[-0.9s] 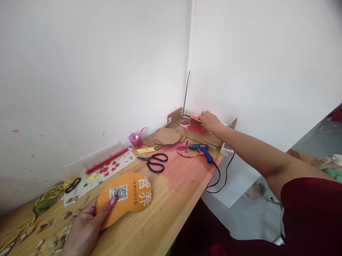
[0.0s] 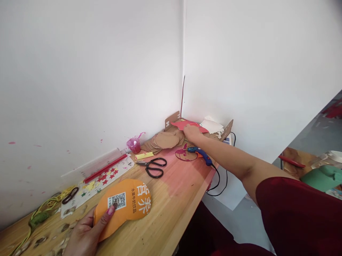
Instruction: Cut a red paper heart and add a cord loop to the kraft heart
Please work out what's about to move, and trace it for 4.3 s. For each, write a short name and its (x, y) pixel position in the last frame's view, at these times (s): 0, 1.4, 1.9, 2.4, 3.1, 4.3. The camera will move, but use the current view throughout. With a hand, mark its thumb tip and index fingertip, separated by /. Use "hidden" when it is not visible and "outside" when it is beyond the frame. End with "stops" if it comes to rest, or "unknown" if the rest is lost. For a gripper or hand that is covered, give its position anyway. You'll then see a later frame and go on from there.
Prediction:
red paper sheet: (187, 126) (192, 126) (195, 126) (180, 127) (184, 127) (184, 127)
right hand: (184, 134)/(185, 131) (172, 129)/(175, 126) (180, 121)/(182, 120) (180, 128)/(180, 124) (186, 137)/(185, 133) unknown

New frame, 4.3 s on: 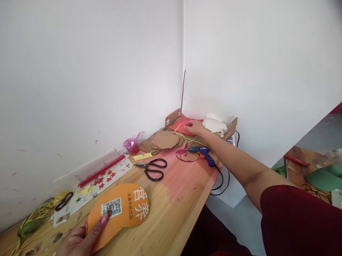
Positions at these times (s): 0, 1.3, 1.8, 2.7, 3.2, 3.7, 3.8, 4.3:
thin yellow cord: hidden (198, 108) (177, 125) (194, 128) (190, 128) stops
left hand: (108, 214)/(109, 204) (108, 213)/(110, 204) (109, 214)/(112, 205) (110, 216)/(110, 204) (105, 215)/(107, 202) (103, 215)/(104, 199) (104, 216)/(105, 199) (105, 219)/(108, 203)

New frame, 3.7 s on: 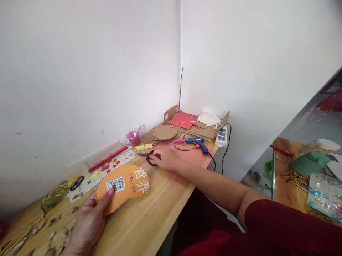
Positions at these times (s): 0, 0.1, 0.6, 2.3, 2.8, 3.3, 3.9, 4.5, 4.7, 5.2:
kraft cardboard heart with orange printed back: (123, 186) (123, 186) (125, 186) (104, 180) (102, 180) (107, 166) (114, 178) (116, 176) (116, 180) (104, 177)
black-handled scissors: (150, 156) (150, 156) (150, 157) (155, 161) (138, 176) (134, 154) (133, 155) (136, 152) (134, 153) (138, 148)
left hand: (114, 188)/(113, 179) (115, 188)/(114, 179) (117, 190)/(117, 181) (92, 193)/(95, 194) (88, 197)/(96, 193) (80, 199)/(84, 182) (54, 197)/(91, 178) (63, 193)/(96, 177) (70, 190)/(93, 179) (97, 187)/(92, 181)
right hand: (152, 158)/(154, 160) (153, 156)/(155, 159) (154, 156)/(155, 158) (159, 163)/(159, 159) (133, 175)/(138, 182) (120, 165)/(129, 161) (124, 167)/(130, 162) (126, 164)/(131, 159) (125, 168)/(131, 163) (124, 157)/(131, 156)

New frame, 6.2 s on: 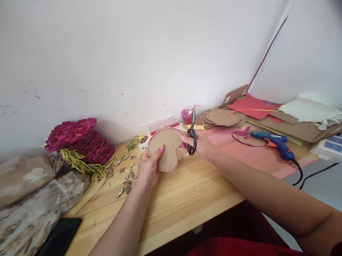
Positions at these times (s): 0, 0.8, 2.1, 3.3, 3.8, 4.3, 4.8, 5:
kraft cardboard heart with orange printed back: (166, 148) (172, 147) (171, 148) (173, 143) (174, 143) (173, 144) (171, 145) (171, 147)
left hand: (164, 146)/(159, 140) (166, 148)/(161, 140) (154, 144)/(153, 140) (157, 145)/(155, 137) (149, 143)/(153, 143) (142, 143)/(152, 149) (143, 143)/(154, 146) (147, 143)/(154, 145)

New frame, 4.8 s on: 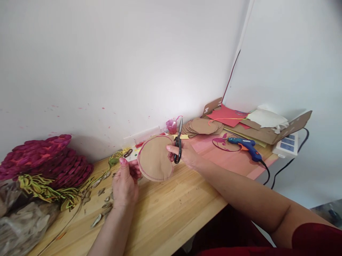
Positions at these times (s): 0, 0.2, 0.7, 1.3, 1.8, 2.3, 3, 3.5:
left hand: (125, 158)/(138, 160) (129, 158)/(138, 158) (125, 157)/(137, 162) (129, 157)/(136, 158) (126, 157)/(134, 160) (125, 157)/(135, 162) (129, 157)/(135, 155) (149, 161)/(146, 155)
right hand: (166, 147)/(170, 151) (165, 148)/(168, 152) (165, 148)/(168, 153) (164, 151)/(169, 155) (163, 153)/(168, 155) (163, 154)/(168, 156) (162, 153)/(167, 155) (163, 147)/(166, 153)

